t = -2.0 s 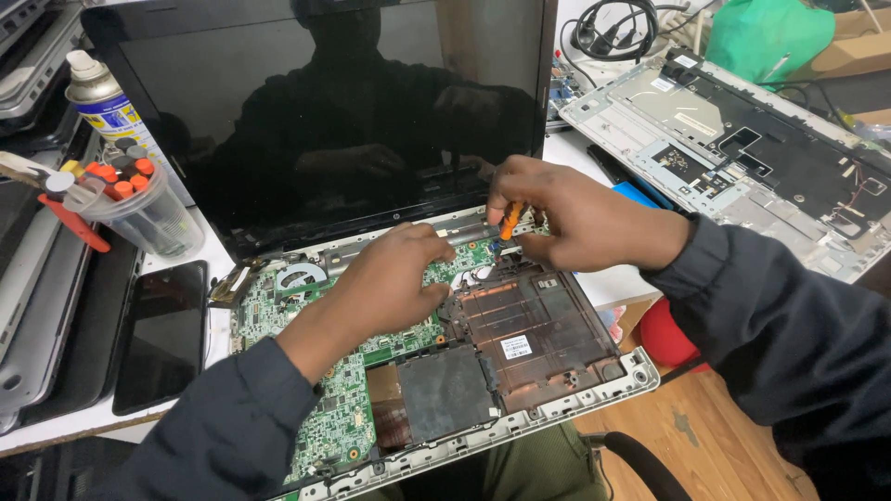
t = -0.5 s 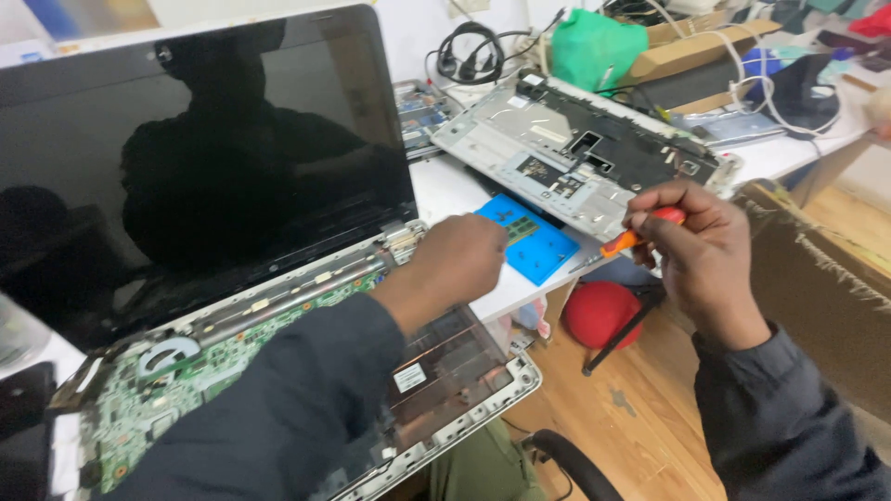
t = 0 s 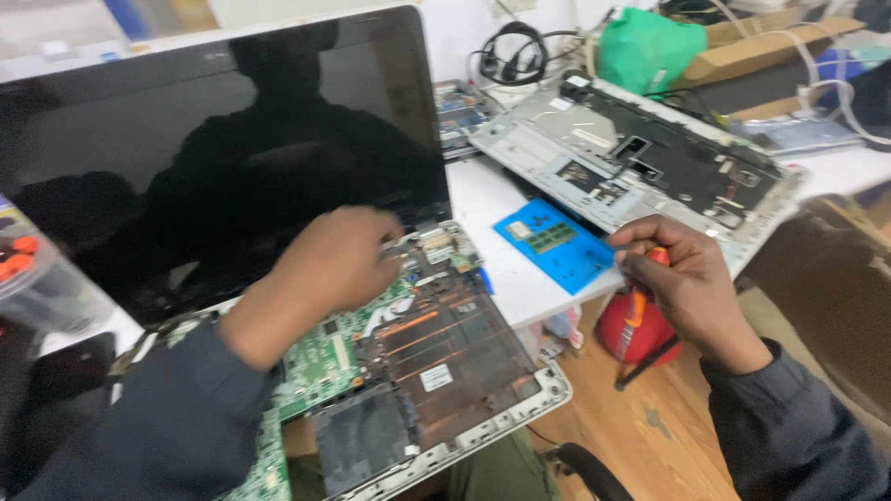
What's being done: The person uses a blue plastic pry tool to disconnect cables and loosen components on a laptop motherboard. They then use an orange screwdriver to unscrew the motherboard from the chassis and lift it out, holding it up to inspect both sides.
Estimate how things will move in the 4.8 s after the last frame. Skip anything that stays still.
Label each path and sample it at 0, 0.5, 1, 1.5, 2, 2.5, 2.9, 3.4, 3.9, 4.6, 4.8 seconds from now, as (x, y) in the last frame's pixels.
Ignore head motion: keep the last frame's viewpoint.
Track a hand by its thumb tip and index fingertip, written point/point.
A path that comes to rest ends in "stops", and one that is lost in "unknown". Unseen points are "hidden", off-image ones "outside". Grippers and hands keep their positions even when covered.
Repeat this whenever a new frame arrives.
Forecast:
orange screwdriver: (638, 303) (491, 317) (468, 319) (462, 318) (477, 331) (381, 258) (315, 259) (303, 267) (309, 268) stops
left hand: (396, 264)/(398, 244) (246, 426)/(238, 360) (187, 453)/(180, 394) (171, 459)/(165, 401) (166, 464)/(159, 414) (170, 467)/(168, 410) (165, 464)/(159, 409) (167, 463)/(149, 403) (130, 468)/(104, 418) (120, 471)/(106, 424) (120, 472)/(106, 424)
right hand: (617, 254)/(611, 247) (420, 304)/(424, 285) (401, 297)/(393, 270) (398, 304)/(386, 266) (401, 301)/(391, 269) (337, 234)/(322, 212) (283, 239)/(276, 233) (273, 257)/(267, 251) (287, 277)/(304, 270) (332, 271)/(296, 280) (311, 284)/(298, 276)

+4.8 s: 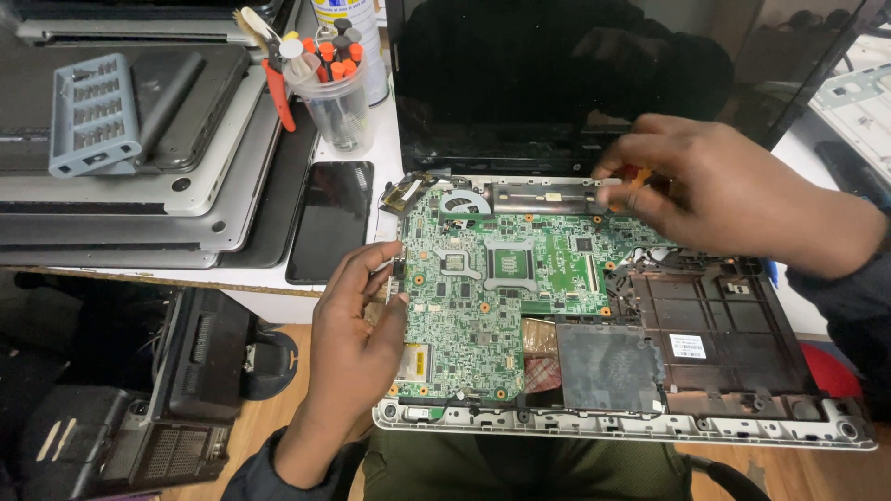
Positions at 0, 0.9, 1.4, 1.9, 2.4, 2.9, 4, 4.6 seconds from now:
orange screwdriver: (633, 177) (639, 176) (655, 178) (669, 176) (649, 191) (655, 177) (753, 196) (724, 226)
left hand: (398, 294)/(398, 248) (429, 279)/(418, 232) (546, 237)/(562, 199) (576, 227)/(595, 213) (575, 227)/(589, 205) (589, 229)/(592, 220) (598, 229)/(607, 232) (480, 212)/(489, 205)
right hand: (622, 193)/(603, 179) (633, 187)/(617, 187) (651, 187)/(635, 178) (656, 191)/(644, 182) (644, 186)/(639, 187) (644, 198)/(632, 183) (770, 197)/(765, 164) (691, 253)/(683, 207)

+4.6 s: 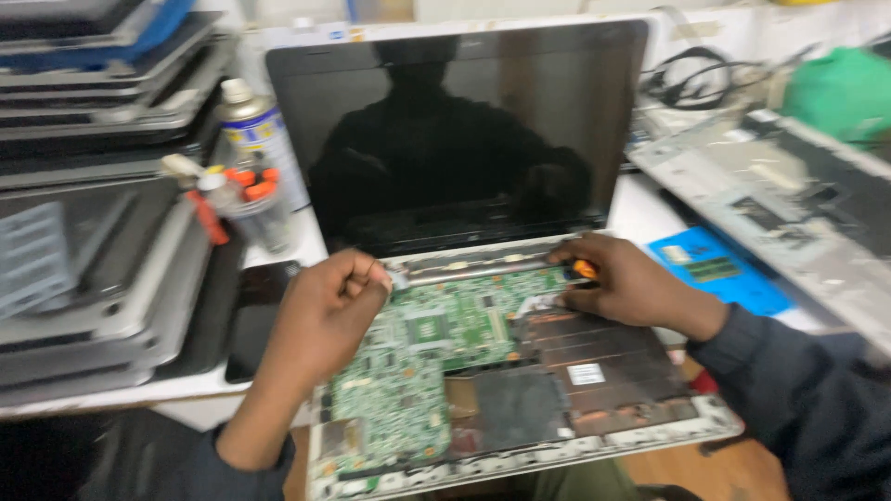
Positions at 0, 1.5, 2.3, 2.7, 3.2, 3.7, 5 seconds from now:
orange screwdriver: (583, 269) (568, 262) (536, 265) (547, 254) (541, 233) (557, 221) (693, 211)
green laptop motherboard: (418, 344) (410, 340) (413, 340) (414, 335) (411, 330) (418, 323) (550, 182)
open laptop chassis with screen: (473, 250) (473, 250) (473, 250) (473, 250) (473, 250) (459, 242) (451, 263)
left hand: (379, 290)/(388, 283) (308, 411)/(321, 408) (305, 417)/(316, 410) (300, 419)/(311, 411) (295, 422)/(304, 412) (295, 421)/(305, 410) (294, 402)/(300, 400)
right hand: (565, 294)/(552, 258) (546, 292)/(540, 260) (532, 293)/(509, 260) (539, 283)/(519, 249) (534, 271)/(513, 233) (547, 261)/(525, 220) (650, 255)/(639, 229)

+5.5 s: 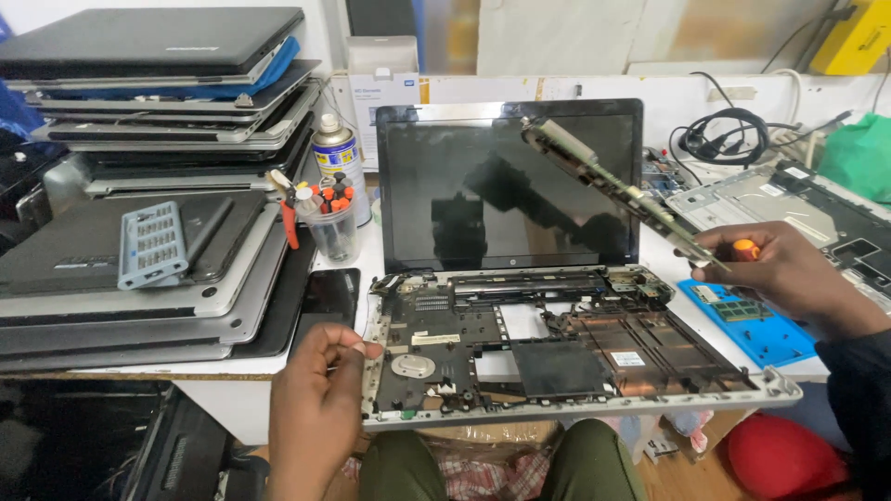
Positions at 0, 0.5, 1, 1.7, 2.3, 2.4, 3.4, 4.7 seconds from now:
orange screwdriver: (745, 249) (729, 247) (721, 243) (724, 203) (793, 198) (806, 203) (852, 230) (874, 248)
green laptop motherboard: (613, 186) (597, 190) (574, 182) (586, 120) (651, 100) (649, 93) (708, 128) (741, 122)
open laptop chassis with screen: (514, 271) (518, 272) (524, 269) (530, 232) (611, 221) (611, 221) (611, 221) (576, 230)
left hand: (353, 354)/(362, 353) (347, 328)/(357, 325) (343, 264)/(357, 260) (345, 199)/(358, 203) (600, 418)/(602, 408) (708, 394)/(722, 394) (610, 255)/(588, 182) (513, 278)/(506, 261)
right hand: (695, 279)/(693, 252) (682, 274)/(674, 245) (676, 269)/(669, 241) (687, 224)/(678, 203) (736, 212)/(742, 201) (757, 215)/(753, 205) (788, 238)/(803, 229) (802, 251)/(819, 246)

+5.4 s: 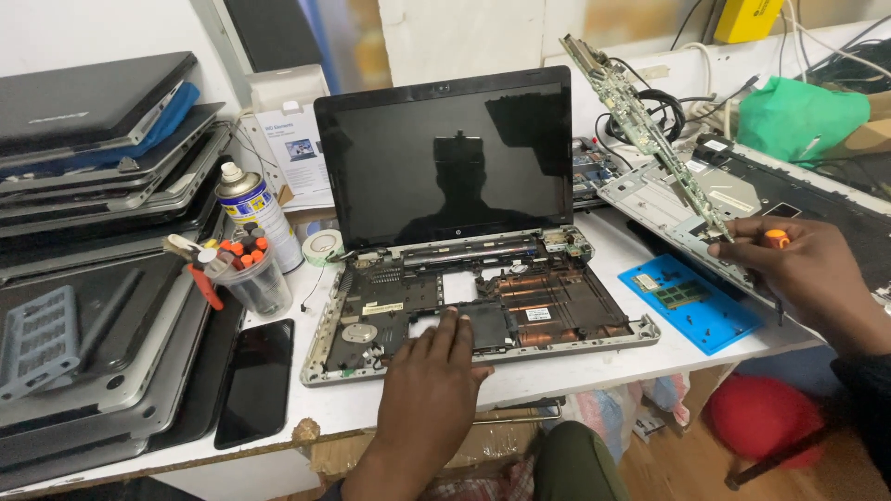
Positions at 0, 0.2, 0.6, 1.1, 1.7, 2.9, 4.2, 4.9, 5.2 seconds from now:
orange screwdriver: (775, 239) (772, 241) (744, 245) (620, 276) (589, 282) (610, 282) (605, 303) stops
green laptop motherboard: (640, 132) (638, 129) (595, 155) (460, 254) (445, 288) (437, 325) (477, 341) stops
left hand: (490, 369)/(463, 323) (492, 378)/(467, 329) (494, 388)/(470, 340) (425, 342)/(412, 297) (278, 347)/(356, 323) (382, 372)/(381, 367) (405, 397)/(407, 375) (418, 394)/(424, 376) (415, 387)/(416, 357)
right hand: (710, 248)/(726, 237) (706, 250)/(720, 241) (686, 259)/(701, 244) (585, 294)/(588, 259) (566, 294)/(559, 258) (605, 288)/(601, 271) (557, 309)/(553, 313) (556, 326)/(589, 338) (565, 332)/(586, 338)

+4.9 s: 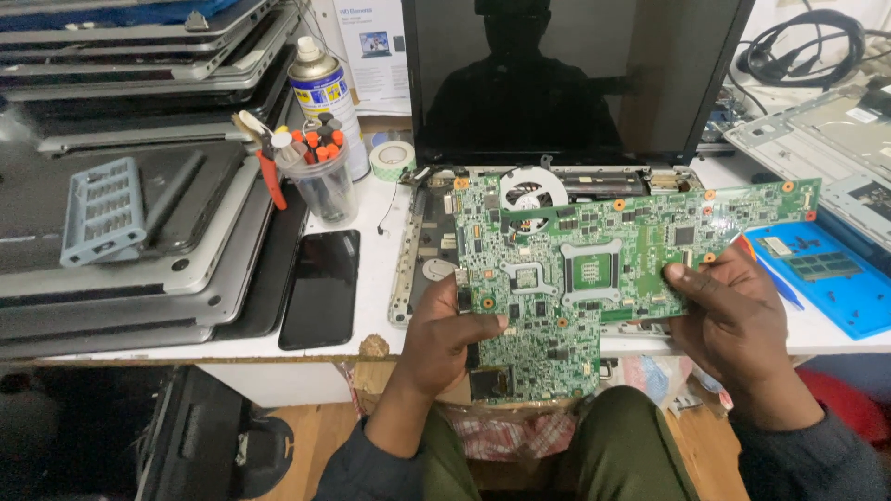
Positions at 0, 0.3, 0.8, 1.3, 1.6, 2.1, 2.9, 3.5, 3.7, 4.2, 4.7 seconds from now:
green laptop motherboard: (575, 283) (575, 285) (567, 283) (564, 284) (560, 283) (559, 281) (578, 271) (577, 265) (564, 258) (540, 194) (724, 134)
left hand: (493, 326)/(502, 308) (498, 317)/(499, 285) (485, 310)/(442, 266) (477, 315)/(442, 270) (472, 325)/(466, 291) (473, 315)/(437, 270) (500, 299)/(457, 251) (494, 299)/(442, 258) (488, 294)/(432, 256) (547, 293)/(504, 241) (795, 325)/(763, 219)
right hand: (673, 274)/(718, 292) (673, 284)/(704, 293) (670, 271)/(708, 281) (662, 276)/(704, 279) (661, 279)/(677, 255) (657, 278)/(688, 268) (664, 265)/(673, 245) (665, 266)/(664, 235) (666, 273)/(673, 224) (606, 370)/(618, 259) (674, 294)/(690, 235)

